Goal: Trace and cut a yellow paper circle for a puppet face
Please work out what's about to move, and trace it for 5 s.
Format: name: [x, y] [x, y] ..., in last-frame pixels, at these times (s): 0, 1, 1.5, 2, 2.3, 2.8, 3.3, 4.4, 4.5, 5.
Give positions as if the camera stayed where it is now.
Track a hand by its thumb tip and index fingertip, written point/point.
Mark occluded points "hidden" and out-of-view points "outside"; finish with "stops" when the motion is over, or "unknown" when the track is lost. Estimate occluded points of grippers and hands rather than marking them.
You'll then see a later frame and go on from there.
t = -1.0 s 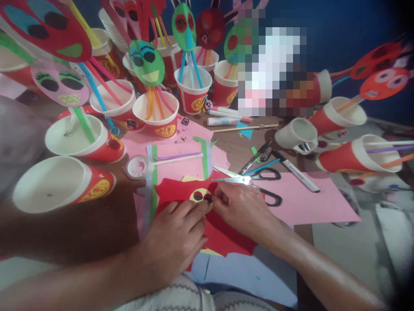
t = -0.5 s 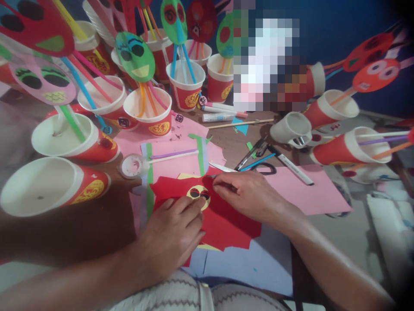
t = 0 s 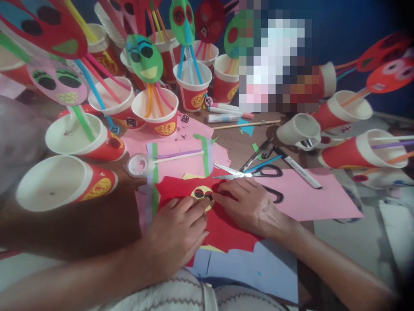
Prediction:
black pen: [255, 155] [255, 155] [255, 155] [255, 155] [255, 155] [255, 155] [255, 155] [255, 155] [252, 153] [264, 166]
left hand: [207, 226]/[207, 220] [205, 230]/[207, 216] [204, 230]/[207, 215] [206, 233]/[211, 213] [200, 228]/[207, 215] [206, 238]/[209, 205] [201, 234]/[203, 204] [208, 238]/[205, 199] [208, 239]/[205, 198] [208, 239]/[209, 203]
right hand: [222, 201]/[215, 197] [220, 203]/[213, 200] [220, 205]/[213, 202] [225, 202]/[215, 198] [232, 197]/[222, 194] [222, 201]/[213, 195] [204, 215]/[204, 200] [262, 156]/[259, 152] [264, 152]/[262, 153] [241, 174]/[236, 166]

